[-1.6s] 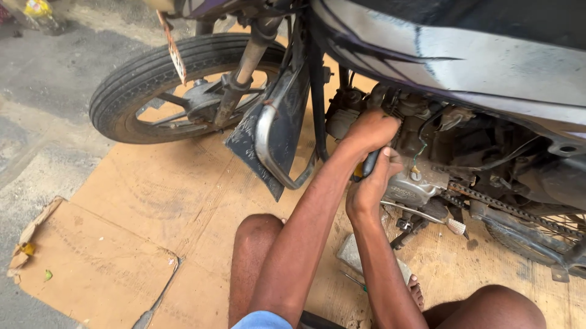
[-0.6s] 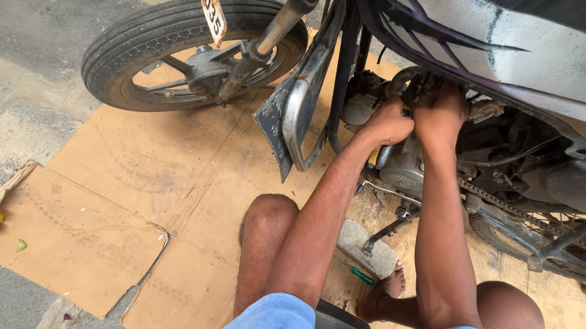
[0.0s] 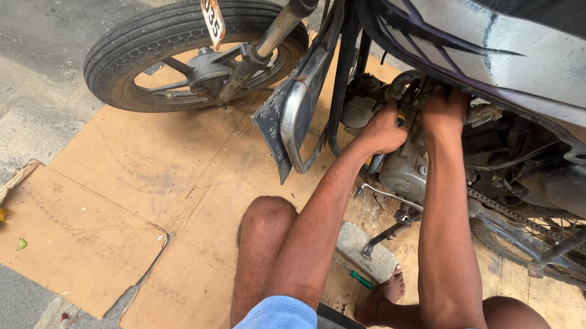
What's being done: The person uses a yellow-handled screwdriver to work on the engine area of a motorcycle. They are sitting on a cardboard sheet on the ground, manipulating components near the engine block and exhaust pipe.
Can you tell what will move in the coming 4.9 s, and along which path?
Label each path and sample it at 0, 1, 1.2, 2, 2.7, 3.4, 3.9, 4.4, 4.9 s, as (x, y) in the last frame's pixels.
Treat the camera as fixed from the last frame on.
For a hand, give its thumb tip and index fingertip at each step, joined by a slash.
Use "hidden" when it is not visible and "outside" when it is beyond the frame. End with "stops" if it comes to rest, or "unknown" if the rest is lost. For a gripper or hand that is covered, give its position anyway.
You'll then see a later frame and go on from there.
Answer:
metal carburetor with round bowl: hidden hidden hidden (436, 91) (436, 99) (435, 102) (429, 108) stops
left hand: (404, 131)/(397, 100) (401, 123)/(397, 94) (401, 125)/(396, 96) (403, 126)/(400, 101) (410, 122)/(405, 106) (411, 122)/(405, 111) (409, 129)/(406, 112) (405, 125)/(405, 106) (405, 125)/(399, 104)
right hand: (436, 92)/(437, 76) (439, 86)/(445, 70) (446, 89)/(453, 73) (421, 131)/(435, 98) (404, 131)/(420, 108) (418, 130)/(421, 117) (448, 90)/(427, 97) (441, 113)/(422, 108) (422, 122)/(441, 104)

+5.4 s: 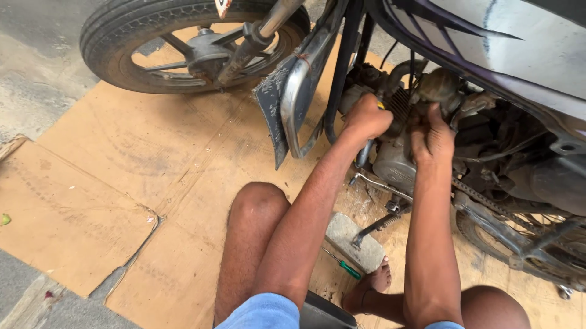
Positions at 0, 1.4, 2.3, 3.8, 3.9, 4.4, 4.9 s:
yellow and grey handled pliers: (374, 121) (402, 128) (408, 125) (388, 124) (390, 126) (395, 126) (394, 131)
metal carburetor with round bowl: (437, 88) (442, 91) (449, 91) hidden hidden hidden hidden
left hand: (382, 118)/(380, 114) (424, 111)/(412, 107) (430, 98)/(421, 98) (401, 119)/(386, 106) (401, 117)/(385, 102) (412, 118)/(397, 110) (408, 125)/(399, 114)
right hand: (435, 104)/(438, 93) (441, 98)/(434, 108) (458, 89)/(452, 95) (462, 91)/(471, 83) (459, 97)/(471, 88) (410, 109)/(440, 79) (416, 113)/(443, 85)

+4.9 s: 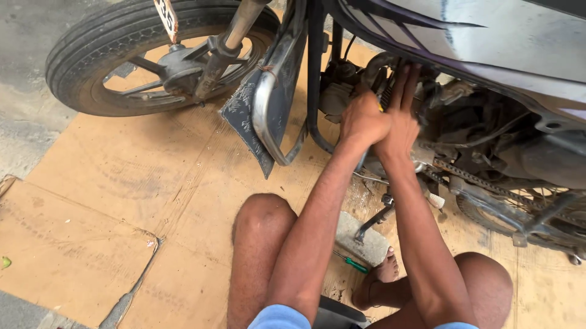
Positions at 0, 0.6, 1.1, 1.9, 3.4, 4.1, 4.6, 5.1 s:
yellow and grey handled pliers: (372, 119) (366, 119) (356, 115) (381, 118) (392, 109) (393, 111) (384, 112) (391, 107)
left hand: (384, 111)/(375, 101) (372, 116)/(362, 92) (372, 113)/(361, 96) (391, 106)/(387, 102) (405, 98)/(402, 98) (405, 98)/(405, 96) (401, 98)/(395, 97) (404, 113)/(381, 117)
right hand: (392, 98)/(414, 66) (460, 92)/(455, 82) (447, 94)/(450, 88) (451, 91)/(454, 82) (387, 127)/(384, 131) (388, 126)/(387, 130) (377, 120)/(368, 128) (378, 128)/(375, 126)

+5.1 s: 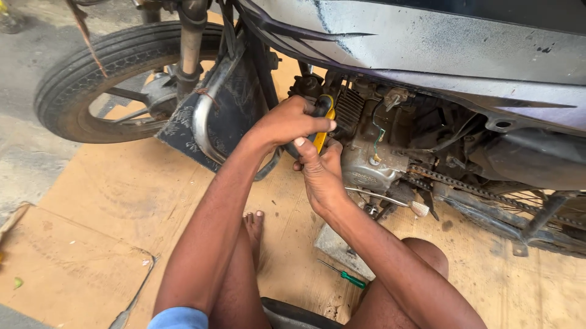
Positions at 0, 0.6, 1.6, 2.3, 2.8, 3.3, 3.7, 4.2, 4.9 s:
yellow and grey handled pliers: (320, 119) (322, 117) (318, 121) (320, 118) (322, 122) (315, 117) (316, 118) (293, 117) (299, 123)
metal carburetor with round bowl: (366, 89) (366, 89) (366, 89) (354, 84) (351, 91) (349, 90) (350, 90) (348, 87) (345, 83)
left hand: (331, 124)/(317, 129) (333, 120)/(317, 136) (332, 126)/(335, 127) (332, 129)/(331, 126) (332, 132)/(335, 127) (326, 127)/(327, 124) (328, 129)/(328, 125) (305, 124)/(307, 117) (300, 134)/(307, 125)
right hand: (300, 141)/(314, 138) (304, 146)/(318, 136) (341, 116)/(345, 103) (348, 98)/(356, 78) (342, 138)/(340, 98) (339, 137)/(346, 121) (333, 128)/(351, 107) (338, 115)/(349, 98) (345, 94)/(348, 86)

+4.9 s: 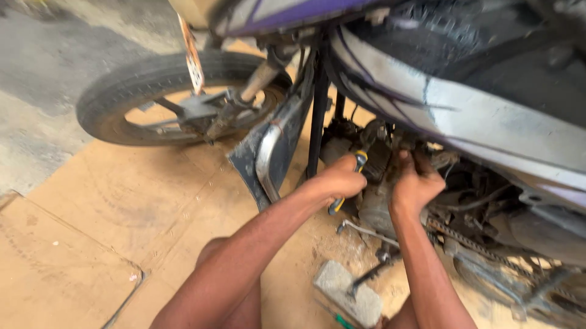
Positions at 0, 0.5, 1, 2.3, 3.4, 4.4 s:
yellow and grey handled pliers: (354, 170) (352, 167) (353, 169) (357, 170) (366, 170) (368, 172)
left hand: (355, 182)/(359, 172) (350, 182)/(355, 174) (351, 182)/(356, 170) (361, 182)/(368, 175) (363, 184)/(362, 159) (369, 184)/(366, 163)
right hand: (402, 153)/(406, 147) (404, 149)/(418, 140) (406, 153)/(418, 141) (401, 155)/(410, 140) (409, 148)/(424, 138) (406, 146)/(420, 143)

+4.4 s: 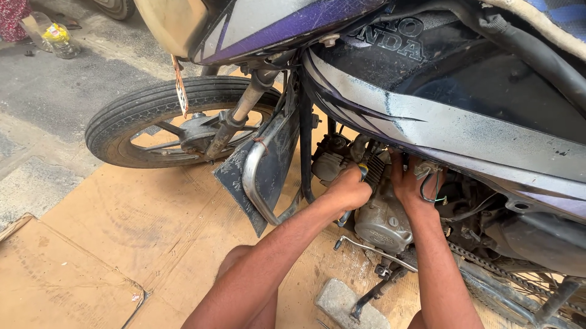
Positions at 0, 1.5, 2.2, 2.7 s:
right hand: (392, 153)/(406, 149) (381, 177)/(393, 148) (378, 207)/(384, 177) (384, 170)/(386, 174)

